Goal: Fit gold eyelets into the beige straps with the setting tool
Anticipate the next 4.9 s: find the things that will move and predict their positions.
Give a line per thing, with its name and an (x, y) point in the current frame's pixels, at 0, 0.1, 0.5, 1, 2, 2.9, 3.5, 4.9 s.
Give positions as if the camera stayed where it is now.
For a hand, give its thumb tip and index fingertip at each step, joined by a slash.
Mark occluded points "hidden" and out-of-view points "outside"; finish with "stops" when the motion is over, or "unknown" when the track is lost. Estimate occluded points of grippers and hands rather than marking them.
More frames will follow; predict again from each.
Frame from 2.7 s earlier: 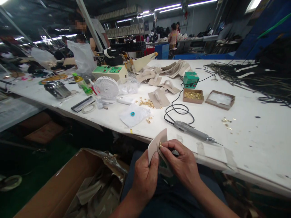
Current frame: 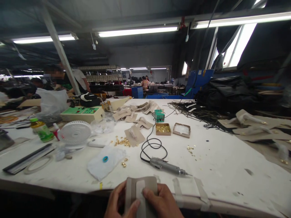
beige panel with handle strap: (142, 200) (141, 203) outside outside outside (152, 206) (152, 198) (150, 211)
right hand: (145, 191)/(140, 199) (145, 190)/(143, 202) (147, 188)/(151, 199) (149, 186)/(155, 191) (153, 180)/(155, 182) (169, 171)/(168, 171) (206, 169)/(204, 167) (203, 167)/(206, 172)

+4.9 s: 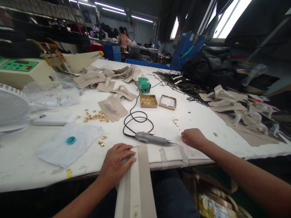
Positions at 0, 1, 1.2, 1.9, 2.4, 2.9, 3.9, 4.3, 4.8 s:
beige panel with handle strap: (135, 187) (136, 185) (136, 185) (136, 186) (136, 185) (136, 185) (136, 185) (136, 189) (136, 195)
right hand: (185, 137)/(186, 140) (185, 138)/(184, 140) (185, 138)/(183, 138) (185, 138)/(183, 138) (184, 136)/(184, 139) (184, 137)/(184, 138) (184, 138)/(184, 141) (184, 137)/(184, 139) (175, 143)/(176, 143)

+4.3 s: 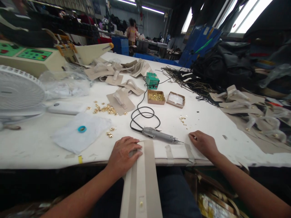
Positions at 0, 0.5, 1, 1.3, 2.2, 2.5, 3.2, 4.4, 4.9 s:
beige panel with handle strap: (141, 180) (141, 186) (140, 187) (139, 186) (141, 187) stops
grey electric screwdriver: (160, 136) (160, 136) (160, 136) (160, 136) (160, 136) (160, 136) (164, 127) hidden (155, 132)
small gold screw: (195, 138) hidden hidden hidden hidden hidden (141, 152) hidden hidden
right hand: (191, 136)/(190, 137) (182, 140)/(183, 140) (141, 151)/(141, 155) (141, 151)/(142, 154) (141, 150)/(142, 154) (149, 145)/(148, 144) (157, 128)/(156, 129) unknown

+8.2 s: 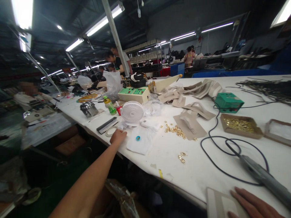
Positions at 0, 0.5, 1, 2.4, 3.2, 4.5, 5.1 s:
small pointed hand tool: hidden (128, 133) (134, 140) (136, 137) stops
left hand: (125, 133)/(121, 132) (130, 136)/(127, 136) (134, 140)/(130, 141) outside outside outside outside

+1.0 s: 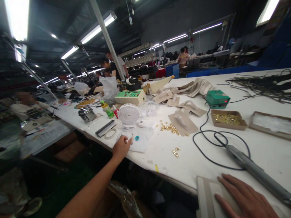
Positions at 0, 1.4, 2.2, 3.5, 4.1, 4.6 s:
gold ring fitting: hidden outside outside (270, 203) (246, 196) (243, 192)
left hand: (131, 140)/(128, 141) outside outside outside outside outside

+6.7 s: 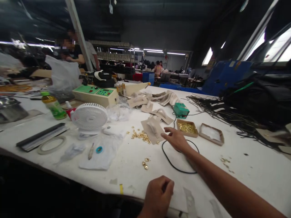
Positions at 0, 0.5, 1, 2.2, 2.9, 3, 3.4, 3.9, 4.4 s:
beige panel with handle strap: (153, 129) (160, 130) outside outside outside outside outside outside outside
gold ring fitting: (145, 165) (145, 165) (145, 165) outside outside outside outside hidden hidden
left hand: (172, 182)/(174, 193) (158, 174)/(160, 169) outside/(128, 210) outside outside outside outside outside (187, 211)/(182, 195)
right hand: (163, 134)/(164, 130) (161, 131)/(162, 128) (151, 176)/(150, 173) outside outside outside outside outside (190, 203)/(186, 211)

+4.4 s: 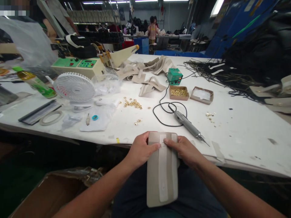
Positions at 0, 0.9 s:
left hand: (161, 145)/(160, 138) (156, 139)/(158, 132)
right hand: (164, 140)/(162, 146) (162, 139)/(166, 141)

